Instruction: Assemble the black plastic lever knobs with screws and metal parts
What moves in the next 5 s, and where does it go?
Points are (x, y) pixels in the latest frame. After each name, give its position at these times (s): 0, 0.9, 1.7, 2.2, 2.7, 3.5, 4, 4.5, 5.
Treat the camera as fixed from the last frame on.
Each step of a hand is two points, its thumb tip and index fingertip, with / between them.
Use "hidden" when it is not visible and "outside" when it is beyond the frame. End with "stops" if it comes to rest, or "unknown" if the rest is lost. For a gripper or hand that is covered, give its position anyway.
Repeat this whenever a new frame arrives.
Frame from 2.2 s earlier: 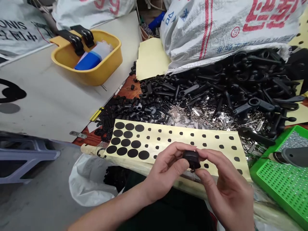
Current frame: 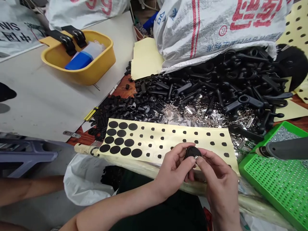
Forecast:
black plastic lever knob: (192, 155) (196, 158) (203, 157) (202, 156) (202, 156) (200, 156) stops
grey electric screwdriver: (290, 150) hidden outside outside outside outside (298, 179) (287, 175) (301, 166)
left hand: (198, 157)/(196, 148) (202, 159)/(201, 153) (211, 159)/(208, 160) (208, 160)/(207, 156) (207, 159)/(206, 155) (205, 158)/(206, 157) (205, 159)/(206, 158) (204, 159)/(205, 157) (205, 161)/(204, 154)

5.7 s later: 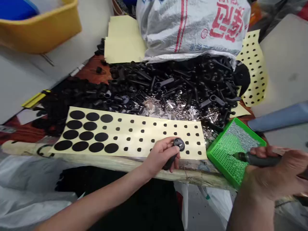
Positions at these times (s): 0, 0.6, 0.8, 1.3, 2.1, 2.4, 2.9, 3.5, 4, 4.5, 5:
black plastic lever knob: (177, 146) (177, 145) (177, 145) (177, 146) (178, 148) (178, 147) (176, 148) (178, 148) (164, 144) (153, 153) (149, 158)
grey electric screwdriver: (277, 160) outside (302, 148) (301, 146) hidden (214, 138) (211, 132) (218, 140) (152, 147) stops
left hand: (181, 148)/(183, 142) (182, 145)/(181, 143) (183, 145)/(181, 143) (183, 146)/(181, 143) (182, 150)/(183, 147) (182, 150)/(183, 147) (181, 150)/(183, 148) (182, 151)/(183, 146) (168, 155)/(166, 135) (157, 168)/(165, 147) (150, 177)/(162, 153)
right hand: (292, 145)/(281, 156) (282, 140)/(276, 151) (274, 137)/(270, 148) (268, 136)/(266, 145) (276, 156)/(231, 143) (251, 147)/(220, 139) (206, 129)/(208, 134) (243, 128)/(222, 132) (196, 145)/(208, 140) (153, 155)/(151, 146) (151, 164)/(144, 154)

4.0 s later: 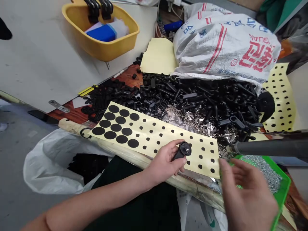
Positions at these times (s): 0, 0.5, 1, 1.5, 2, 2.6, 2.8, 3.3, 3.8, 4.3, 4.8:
black plastic lever knob: (184, 150) (174, 156) (170, 160) (112, 157) (116, 157) (118, 151) (122, 147) (156, 144) stops
round black adhesive pad: (133, 143) (133, 143) (133, 143) (133, 143) (133, 143) (131, 144) (131, 147) (171, 139) (159, 142) stops
left hand: (187, 161)/(186, 143) (177, 171)/(185, 153) (169, 177)/(181, 158) (124, 171)/(125, 147) (107, 158)/(123, 154) (110, 155)/(125, 150) (111, 152)/(125, 150) (159, 149)/(162, 137) (156, 150)/(160, 139) stops
right hand: (218, 158)/(229, 157) (175, 158)/(174, 149) (171, 165)/(167, 154) (139, 146)/(140, 146) (135, 146)/(138, 147) (133, 148)/(131, 151) (132, 148)/(129, 152) (173, 142)/(187, 134) (160, 142)/(174, 137) stops

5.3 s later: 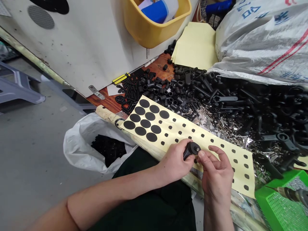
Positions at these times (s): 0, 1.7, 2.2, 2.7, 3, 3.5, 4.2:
black plastic lever knob: (191, 150) (133, 181) hidden hidden hidden hidden hidden
round black adhesive pad: (195, 148) (137, 179) hidden hidden hidden hidden hidden
left hand: (192, 156)/(195, 147) (134, 183)/(148, 177) (122, 153)/(120, 149) (123, 160)/(130, 157) (161, 156)/(171, 148) (176, 167)/(179, 164) (170, 116)/(168, 114)

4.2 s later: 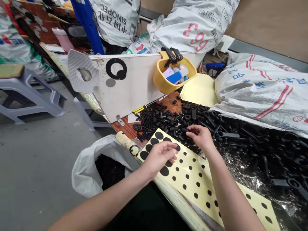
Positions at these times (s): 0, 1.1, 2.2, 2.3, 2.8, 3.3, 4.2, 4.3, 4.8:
small black plastic sleeve: (188, 130) (179, 156) (192, 179) (193, 179) (192, 178) (193, 180) (190, 170) (184, 166) (177, 165)
small black plastic pin: hidden hidden (198, 182) (198, 182) (197, 181) (198, 182) (195, 172) (187, 169) (181, 167)
left hand: (181, 150)/(179, 147) (181, 155)/(179, 154) (200, 184)/(198, 180) (199, 184)/(197, 180) (199, 183)/(197, 179) (199, 185)/(198, 180) (193, 175)/(194, 172) (186, 170)/(188, 170) (178, 166)/(182, 166)
right hand: (187, 133)/(187, 130) (187, 142)/(184, 144) (203, 184)/(200, 185) (202, 184)/(200, 185) (201, 183)/(199, 187) (205, 188)/(199, 187) (221, 166)/(218, 165) (218, 161)/(215, 160) (212, 157)/(210, 162)

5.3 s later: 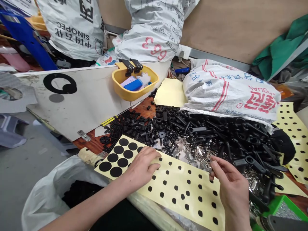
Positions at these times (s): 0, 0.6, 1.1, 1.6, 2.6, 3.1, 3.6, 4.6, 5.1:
flat metal strip: (211, 171) (205, 170) (200, 170) (199, 171) (195, 169) (193, 168) (197, 166) outside outside
left hand: (157, 163)/(162, 160) (185, 135)/(185, 135) (183, 135)/(185, 133) (175, 136)/(177, 133) (165, 125)/(164, 123) (176, 129)/(175, 125) (173, 127)/(173, 125) outside outside
right hand: (212, 163)/(213, 158) (210, 169)/(207, 164) (204, 167)/(201, 163) (203, 168)/(200, 164) unknown

